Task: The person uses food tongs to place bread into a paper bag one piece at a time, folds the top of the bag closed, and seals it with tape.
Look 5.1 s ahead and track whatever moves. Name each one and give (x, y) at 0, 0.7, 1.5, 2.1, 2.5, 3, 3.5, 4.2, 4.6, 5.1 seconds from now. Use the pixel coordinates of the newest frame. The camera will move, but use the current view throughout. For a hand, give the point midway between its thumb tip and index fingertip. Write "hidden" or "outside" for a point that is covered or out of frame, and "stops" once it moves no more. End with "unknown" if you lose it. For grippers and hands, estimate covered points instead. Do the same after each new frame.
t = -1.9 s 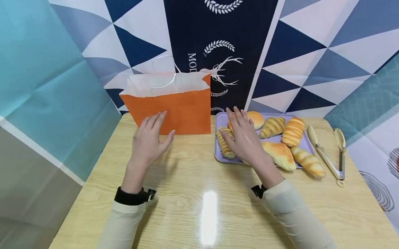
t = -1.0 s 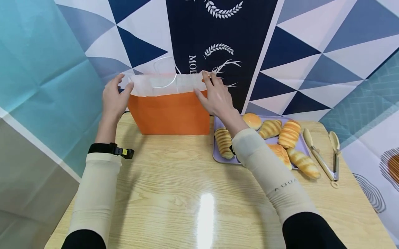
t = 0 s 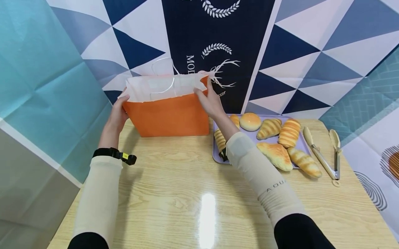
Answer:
orange paper bag: (167, 106) (163, 115) (161, 132) (161, 134) stops
left hand: (135, 88) (132, 103) (124, 116) (118, 121) (110, 117) (120, 114) (125, 116) (126, 119) stops
right hand: (209, 80) (204, 90) (205, 108) (208, 112) (228, 114) (289, 120) (339, 137) (339, 156) (336, 159) (338, 161)

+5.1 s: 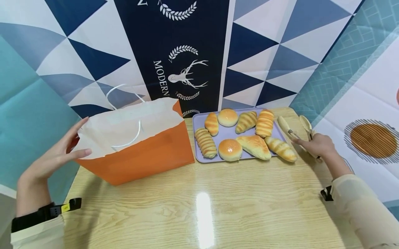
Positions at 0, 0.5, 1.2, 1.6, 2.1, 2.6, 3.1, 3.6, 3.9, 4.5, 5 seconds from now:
cream and steel food tongs: (301, 137) (309, 129) (302, 148) (302, 158) (301, 159) (304, 152) (281, 130) (231, 116) (210, 113) (189, 110) (181, 115)
long pale striped bread: (281, 149) (281, 149) (281, 149) (281, 149) (281, 148) (283, 141) (255, 115) (207, 106) (189, 103) (165, 106) (156, 112)
right hand: (309, 144) (319, 140) (317, 153) (315, 163) (313, 164) (318, 160) (293, 135) (247, 122) (229, 115) (205, 113) (194, 118)

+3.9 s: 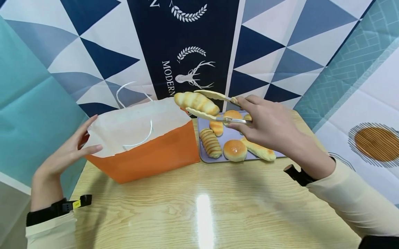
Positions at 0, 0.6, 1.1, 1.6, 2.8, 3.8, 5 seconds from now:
cream and steel food tongs: (224, 110) (202, 108) (192, 113) (191, 114) (245, 124) (254, 152) (252, 153)
long pale striped bread: (196, 103) (173, 105) (164, 111) (163, 113) hidden hidden hidden
right hand: (238, 115) (214, 112) (203, 117) (202, 117) (254, 130) (267, 154) (263, 157)

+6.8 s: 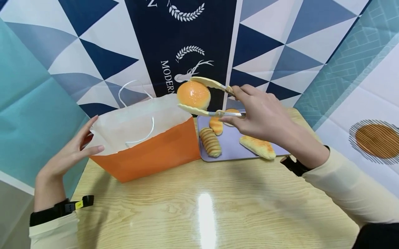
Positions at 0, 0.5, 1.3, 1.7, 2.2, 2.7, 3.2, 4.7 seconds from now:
cream and steel food tongs: (218, 100) (190, 103) (178, 111) (187, 107) (222, 104) (241, 118) (236, 137) (225, 150)
round glossy bun: (194, 96) (167, 100) (160, 120) hidden hidden hidden hidden hidden
right hand: (231, 106) (203, 107) (190, 113) (199, 110) (234, 107) (253, 125) (249, 141) (239, 158)

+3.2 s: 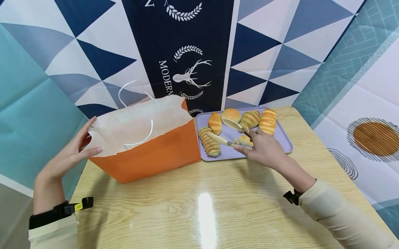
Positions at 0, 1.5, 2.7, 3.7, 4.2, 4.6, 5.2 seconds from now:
cream and steel food tongs: (235, 136) (224, 150) (228, 140) (209, 102) (197, 111) stops
ridged spiral bread roll: (209, 142) (206, 141) (210, 130) (183, 84) (170, 95) (167, 99) (162, 135)
right hand: (248, 140) (237, 158) (244, 149) (228, 117) (213, 119) (210, 116) (211, 114)

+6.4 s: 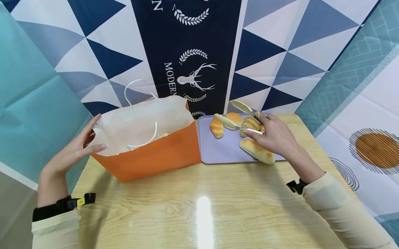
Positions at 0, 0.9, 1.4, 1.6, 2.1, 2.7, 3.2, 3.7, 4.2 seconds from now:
cream and steel food tongs: (247, 121) (269, 151) (273, 154) (273, 154) (270, 150) (257, 124) (238, 107) (209, 102) (183, 106)
triangular golden bread: (257, 151) (257, 151) (257, 151) (261, 150) (257, 147) (244, 122) (221, 105) (188, 99) (163, 105)
right hand: (257, 123) (282, 154) (285, 157) (285, 158) (284, 157) (270, 128) (250, 111) (221, 105) (196, 108)

